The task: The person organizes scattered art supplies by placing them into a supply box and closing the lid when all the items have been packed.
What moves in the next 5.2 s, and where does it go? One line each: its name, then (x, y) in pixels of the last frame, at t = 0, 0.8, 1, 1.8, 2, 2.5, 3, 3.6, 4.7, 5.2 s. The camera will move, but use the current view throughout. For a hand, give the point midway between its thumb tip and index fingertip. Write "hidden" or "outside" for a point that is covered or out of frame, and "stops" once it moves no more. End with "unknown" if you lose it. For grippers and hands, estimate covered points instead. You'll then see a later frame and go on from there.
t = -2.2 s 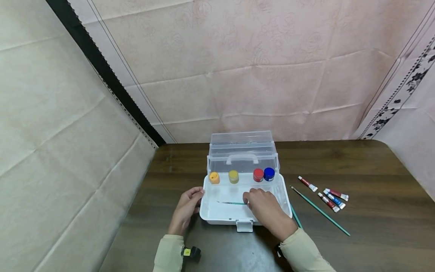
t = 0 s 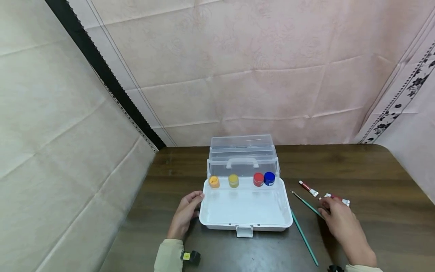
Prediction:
teal paintbrush: (319, 214) (319, 213) (319, 214) (317, 208) (314, 204) (292, 198) (262, 198) (249, 203) (251, 215) hidden
right hand: (317, 207) (318, 214) (320, 215) (317, 209) (311, 204) (290, 200) (263, 201) (249, 205) (250, 210) (262, 204)

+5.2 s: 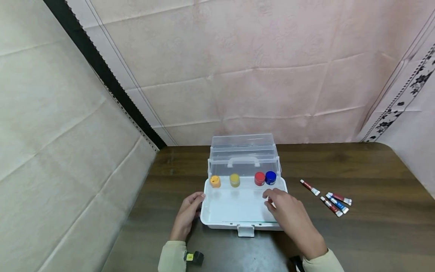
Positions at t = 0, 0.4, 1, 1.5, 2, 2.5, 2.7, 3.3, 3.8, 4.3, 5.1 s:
teal paintbrush: (303, 234) (303, 234) (303, 234) (302, 224) (304, 225) (306, 220) (306, 216) (295, 206) (265, 202) (249, 202) (249, 209)
right hand: (264, 203) (282, 203) (300, 222) (301, 226) (304, 227) (305, 220) (305, 217) (296, 208) (269, 204) (251, 204) (250, 209)

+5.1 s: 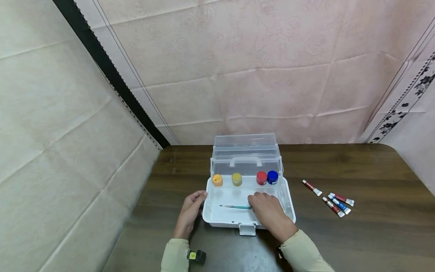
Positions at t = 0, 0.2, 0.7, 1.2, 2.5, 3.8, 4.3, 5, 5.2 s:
red paint tube: (312, 187) (312, 187) (312, 187) (312, 187) (309, 186) (306, 172) (292, 155) (275, 141) (270, 137)
right hand: (252, 208) (252, 208) (257, 207) (275, 198) (309, 188) (303, 173) (288, 157) (272, 143) (268, 141)

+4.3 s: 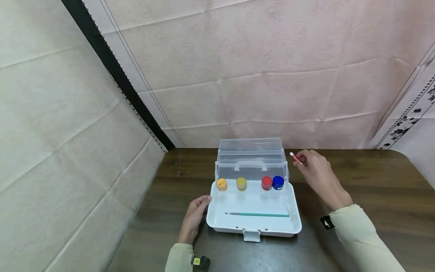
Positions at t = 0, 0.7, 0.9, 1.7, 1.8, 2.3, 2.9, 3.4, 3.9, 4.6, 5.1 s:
red paint tube: (298, 160) (281, 145) (276, 141) (270, 145) (270, 146) (266, 151) (269, 157) stops
right hand: (294, 162) (278, 147) (274, 145) (267, 148) (266, 149) (263, 155) (268, 155) (288, 155) (318, 169) (336, 207) (343, 209)

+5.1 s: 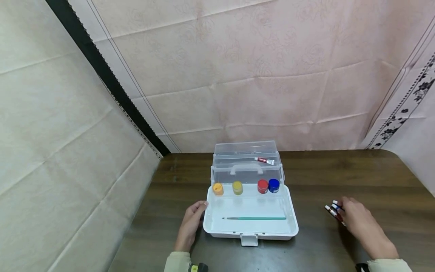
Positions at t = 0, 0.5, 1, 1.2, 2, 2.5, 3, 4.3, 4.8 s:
blue paint tube: (341, 209) (342, 209) (332, 193) (324, 184) (293, 160) (282, 154) (269, 154) (265, 158) (265, 158)
right hand: (339, 209) (342, 210) (326, 191) (317, 183) (290, 161) (279, 155) (267, 156) (281, 160) (313, 173)

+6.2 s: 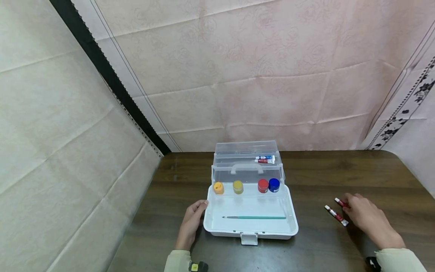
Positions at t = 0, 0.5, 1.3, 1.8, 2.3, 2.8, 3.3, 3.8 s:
crimson paint tube: (344, 204) (342, 202) (319, 180) (299, 167) (282, 156) (265, 150) (251, 156) (244, 160)
right hand: (344, 207) (342, 205) (315, 181) (295, 170) (280, 159) (263, 153) (247, 158) (241, 162)

